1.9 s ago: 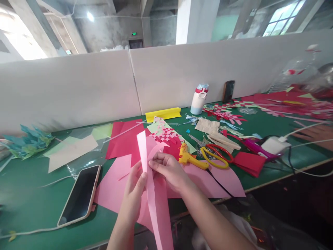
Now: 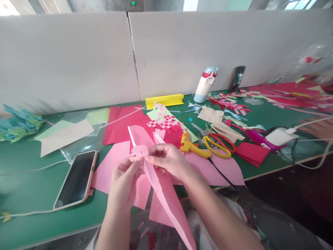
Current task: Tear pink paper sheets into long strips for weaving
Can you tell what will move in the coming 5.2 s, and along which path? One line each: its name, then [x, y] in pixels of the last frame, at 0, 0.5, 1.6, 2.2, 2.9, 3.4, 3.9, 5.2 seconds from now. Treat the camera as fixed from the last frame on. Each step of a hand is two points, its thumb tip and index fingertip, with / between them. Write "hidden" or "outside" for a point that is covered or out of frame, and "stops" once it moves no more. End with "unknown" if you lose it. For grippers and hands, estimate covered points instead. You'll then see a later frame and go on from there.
long pink paper strip: [140, 151] [146, 157] [144, 141] [143, 166] [149, 158] [148, 151] [161, 155] [148, 165]
right hand: [145, 159]/[148, 158] [146, 159]/[147, 158] [145, 162]/[148, 160] [146, 164]/[147, 159] [146, 167]/[147, 163] [147, 164]/[150, 163] [147, 163]/[149, 162] [147, 167]/[148, 163]

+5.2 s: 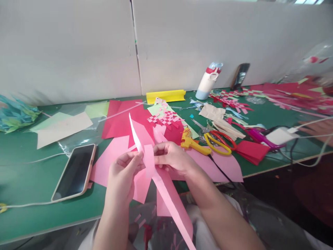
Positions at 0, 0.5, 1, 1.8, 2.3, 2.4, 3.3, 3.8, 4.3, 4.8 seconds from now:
large pink paper sheet: [160, 181] [159, 179] [164, 174] [149, 157] [146, 159] [147, 162] [148, 168] [149, 169] [150, 167] [150, 166]
long pink paper strip: [149, 160] [160, 165] [186, 135] [180, 137] [152, 148] [158, 149] [144, 157] [141, 120] [134, 120] [134, 123]
left hand: [144, 153]/[142, 156] [144, 150]/[141, 155] [143, 152]/[145, 151] [148, 151]/[138, 141] [143, 149]/[145, 147] [144, 150]/[144, 147] [147, 154]/[146, 153] [147, 153]/[147, 148] stops
right hand: [148, 161]/[149, 158] [148, 160]/[150, 157] [159, 139]/[159, 143] [154, 151]/[154, 146] [144, 156]/[146, 153] [143, 159]/[145, 157] [148, 152]/[148, 150] stops

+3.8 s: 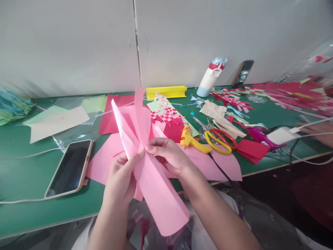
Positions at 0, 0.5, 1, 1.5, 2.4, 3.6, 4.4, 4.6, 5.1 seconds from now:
large pink paper sheet: [148, 167] [149, 165] [148, 164] [147, 163] [147, 159] [144, 159] [143, 156] stops
long pink paper strip: [139, 115] [132, 115] [133, 118] [129, 132] [155, 153] [148, 158] [161, 161] [166, 161] [173, 163]

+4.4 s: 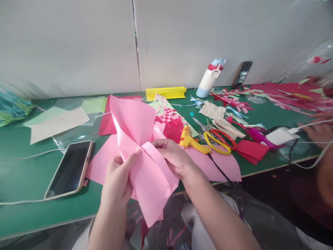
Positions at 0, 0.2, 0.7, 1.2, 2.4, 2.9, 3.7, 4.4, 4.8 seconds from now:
large pink paper sheet: [143, 157] [143, 157] [143, 157] [141, 155] [135, 153] [132, 151] [133, 140] stops
long pink paper strip: [160, 162] [166, 162] [172, 164] [170, 165] [166, 179] [174, 187] [165, 172] [167, 175] [176, 175]
left hand: [145, 150]/[144, 150] [146, 151]/[144, 149] [145, 151]/[143, 150] [143, 151]/[141, 150] [136, 150]/[134, 147] [133, 149]/[130, 148] [146, 156]/[140, 149] [146, 156]/[137, 148] [145, 153]/[138, 147]

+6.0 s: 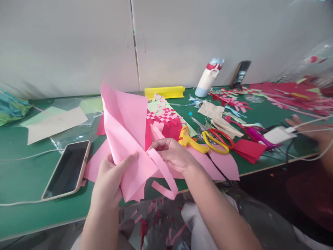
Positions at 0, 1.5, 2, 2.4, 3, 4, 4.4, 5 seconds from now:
large pink paper sheet: [127, 140] [124, 139] [123, 139] [119, 138] [117, 137] [113, 135] stops
long pink paper strip: [170, 181] [168, 183] [172, 181] [178, 170] [175, 180] [177, 175] [181, 172] [184, 169]
left hand: [140, 151]/[134, 147] [138, 151]/[131, 148] [138, 150]/[130, 148] [137, 150]/[129, 146] [136, 150]/[128, 146] [136, 149]/[126, 143] [133, 149]/[125, 144] [131, 150]/[122, 144]
right hand: [150, 155]/[150, 149] [152, 159]/[150, 154] [151, 158]/[150, 152] [150, 157]/[150, 153] [151, 158]/[150, 154] [151, 157]/[150, 154] [150, 160]/[150, 158] [155, 150]/[156, 152]

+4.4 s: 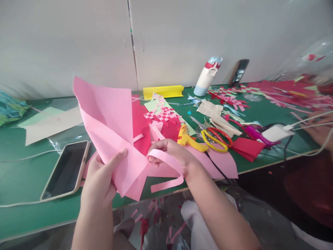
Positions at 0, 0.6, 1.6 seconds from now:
long pink paper strip: [180, 171] [182, 168] [183, 187]
right hand: [148, 159]/[148, 157] [153, 149]/[155, 151] [156, 162]/[153, 161]

